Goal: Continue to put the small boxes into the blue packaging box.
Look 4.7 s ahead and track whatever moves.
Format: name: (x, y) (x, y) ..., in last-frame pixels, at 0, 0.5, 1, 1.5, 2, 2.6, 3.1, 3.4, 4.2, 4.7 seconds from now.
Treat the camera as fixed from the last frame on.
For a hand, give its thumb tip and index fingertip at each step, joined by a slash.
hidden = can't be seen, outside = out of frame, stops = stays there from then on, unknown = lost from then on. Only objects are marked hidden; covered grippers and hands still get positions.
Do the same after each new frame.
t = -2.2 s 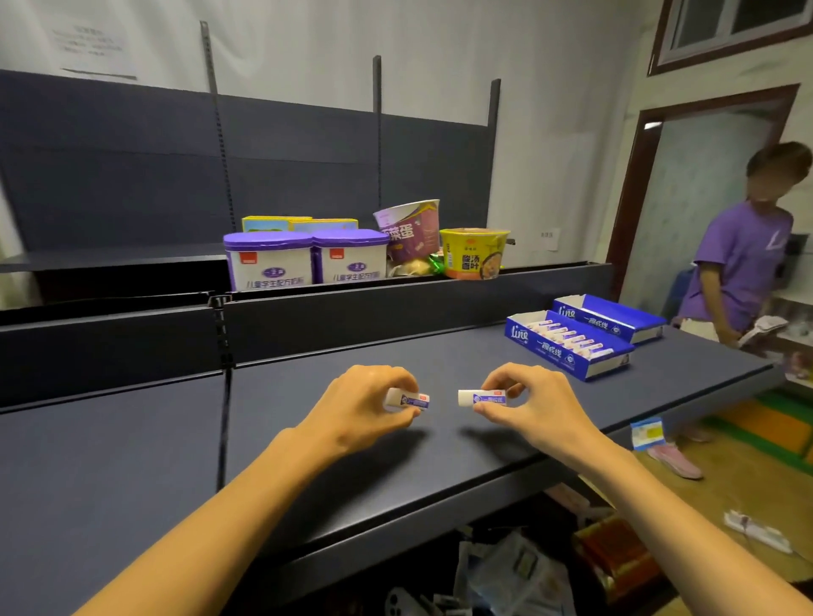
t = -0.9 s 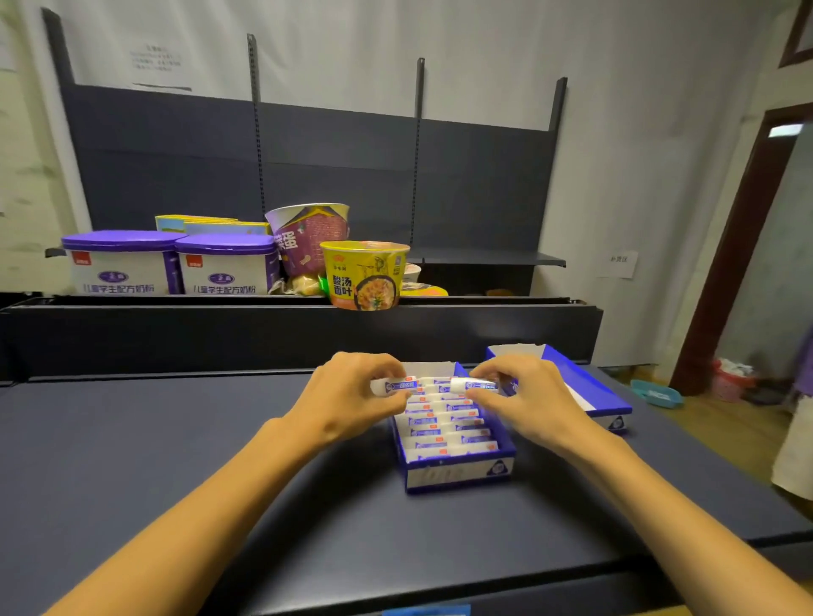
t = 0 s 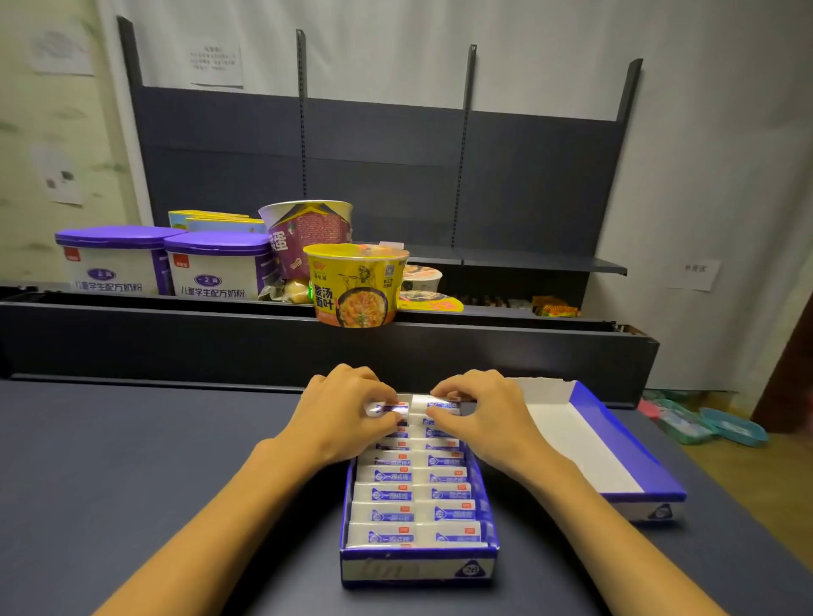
left hand: (407, 409)/(404, 395) (407, 412)/(401, 395) (404, 411)/(398, 398) (404, 409)/(397, 391) (401, 405)/(393, 382) (191, 502)/(169, 472) outside unknown
right hand: (422, 408)/(429, 394) (420, 412)/(424, 392) (420, 417)/(423, 392) (421, 414)/(420, 394) (421, 408)/(419, 375) (268, 459)/(260, 405) outside unknown

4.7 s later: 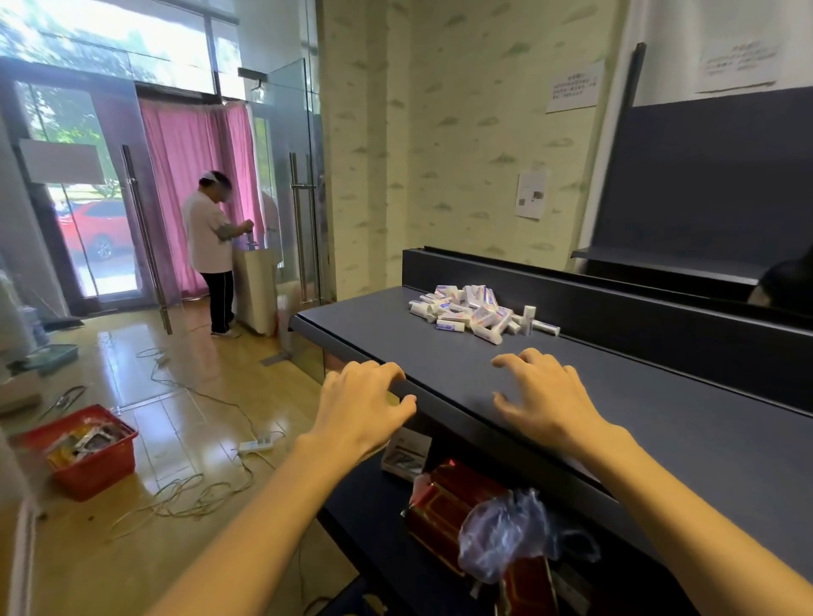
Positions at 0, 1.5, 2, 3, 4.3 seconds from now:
small white and blue box: hidden (414, 313) (411, 307) (389, 315) (628, 431)
small white and blue box: hidden (455, 317) (455, 317) (432, 330) (755, 495)
left hand: (418, 388)/(407, 370) (416, 310)/(422, 303) (411, 308)/(415, 303) (394, 320)/(398, 313) (636, 446)/(646, 417)
right hand: (490, 387)/(490, 350) (455, 323)/(458, 314) (453, 323)/(453, 312) (425, 324)/(424, 316) (732, 507)/(752, 484)

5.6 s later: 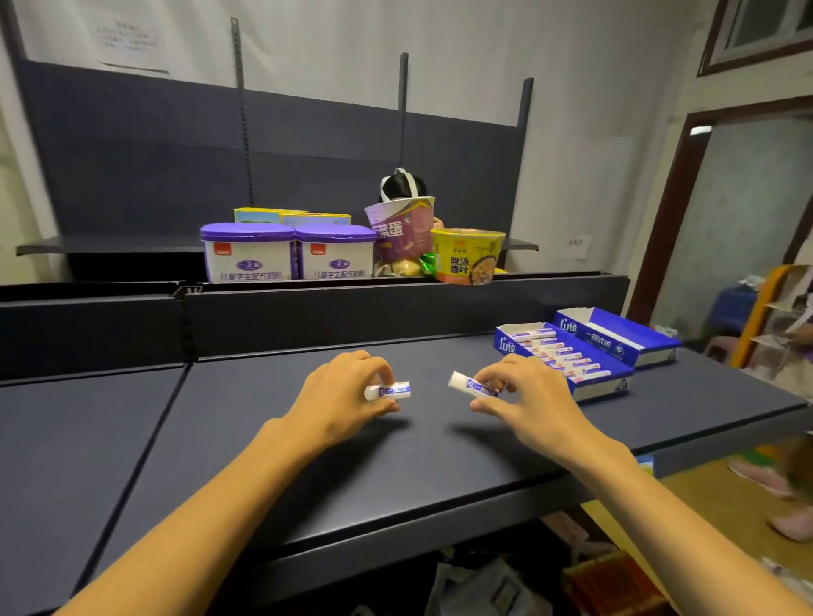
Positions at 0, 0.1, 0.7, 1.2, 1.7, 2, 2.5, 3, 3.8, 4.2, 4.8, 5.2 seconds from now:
small white and blue box: (389, 390) (412, 382) (521, 361) (533, 328) (528, 339) (525, 339) (527, 337) (528, 338) (528, 338) hidden hidden hidden
small white and blue box: (473, 386) (492, 382) (606, 351) (583, 324) (567, 317) (569, 318) (571, 330) (578, 326) (611, 334) hidden hidden hidden
left hand: (404, 399)/(393, 382) (427, 393)/(414, 375) (535, 365)/(522, 353) (548, 330)/(532, 319) (545, 340)/(527, 330) (540, 341)/(525, 331) (536, 336)/(520, 326) (528, 327)/(514, 319) (478, 422)/(451, 408) (311, 596)/(266, 572) unknown
right hand: (465, 402)/(468, 381) (486, 395)/(486, 376) (592, 360)/(584, 343) (569, 332)/(564, 322) (554, 325)/(547, 316) (553, 327)/(544, 319) (549, 337)/(539, 326) (548, 334)/(535, 320) (502, 401)/(473, 378) (349, 537)/(305, 490) outside outside

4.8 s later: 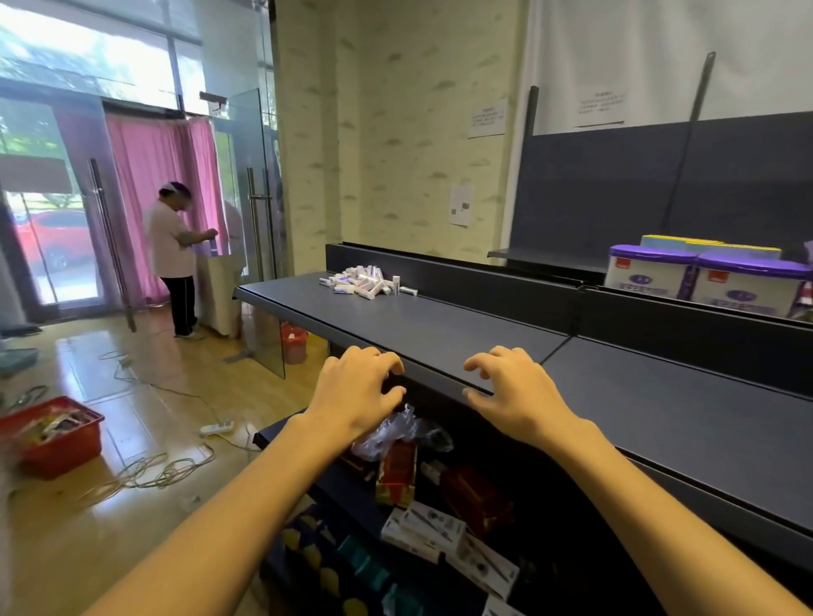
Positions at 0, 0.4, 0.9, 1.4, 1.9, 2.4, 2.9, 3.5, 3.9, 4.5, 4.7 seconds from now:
left hand: (409, 379)/(403, 361) (346, 341)/(344, 333) (320, 307)/(319, 302) (305, 293)/(309, 290) (308, 280)/(314, 278) (318, 278)/(324, 274) (321, 279)/(328, 275) (318, 280)/(324, 274) (318, 280)/(321, 271) (318, 283)/(314, 275) (326, 281)/(323, 272)
right hand: (460, 384)/(461, 359) (391, 333)/(395, 317) (353, 305)/(358, 294) (333, 290)/(337, 285) (331, 288)/(337, 285) (327, 285)/(335, 283) (329, 286)/(338, 286) (338, 290)/(345, 296) (340, 288)/(343, 284) (334, 284)/(337, 279) (341, 284)/(347, 278)

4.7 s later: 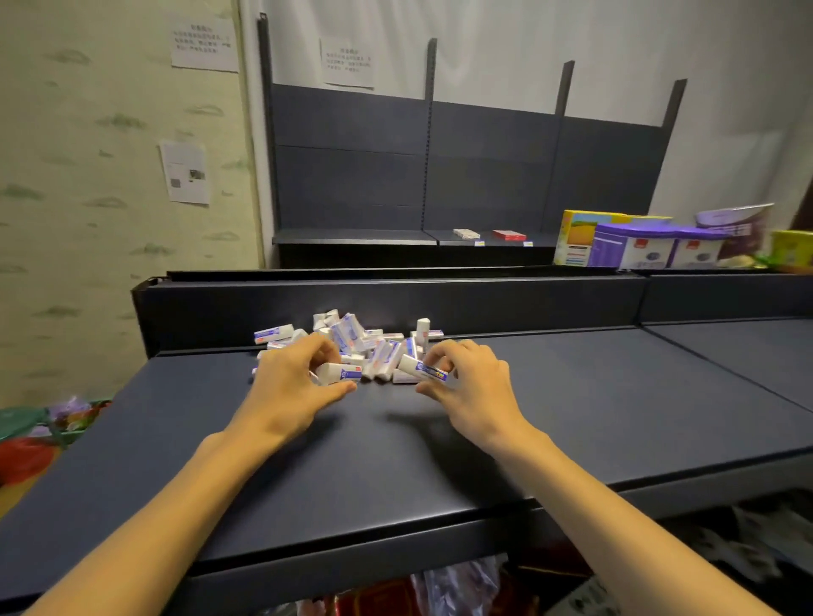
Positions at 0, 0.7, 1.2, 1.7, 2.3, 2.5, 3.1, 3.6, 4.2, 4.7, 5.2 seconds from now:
small white and blue box: (339, 372) (642, 380) (791, 389) outside outside outside outside outside outside outside outside
small white and blue box: (424, 371) (706, 375) outside outside outside outside outside outside outside outside outside
left hand: (354, 389)/(337, 369) (675, 403)/(649, 376) outside/(800, 381) outside outside outside outside outside outside outside outside
right hand: (416, 379)/(424, 362) (721, 390)/(726, 372) outside outside outside outside outside outside outside outside outside

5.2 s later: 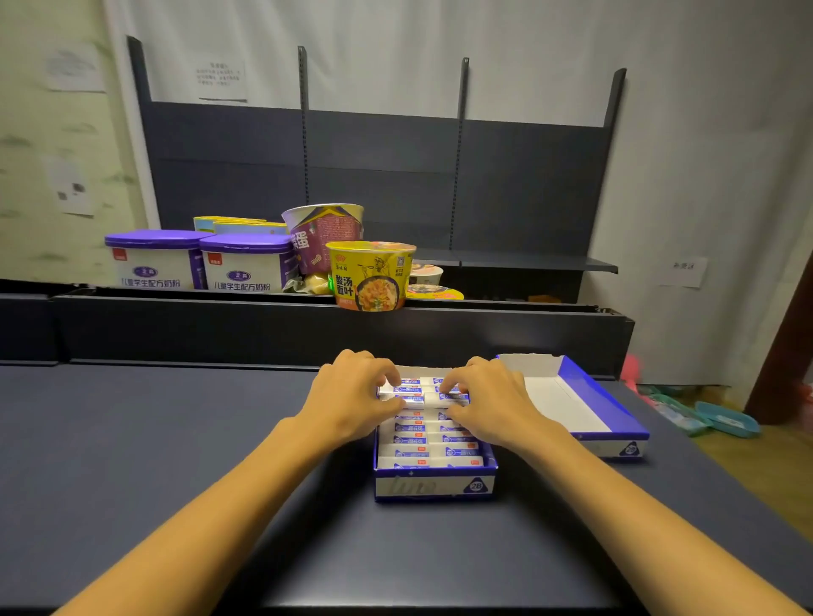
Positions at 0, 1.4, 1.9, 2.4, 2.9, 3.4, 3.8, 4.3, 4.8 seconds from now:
left hand: (409, 395)/(401, 377) outside outside outside outside outside outside outside outside
right hand: (436, 406)/(437, 384) outside outside outside outside outside outside outside outside

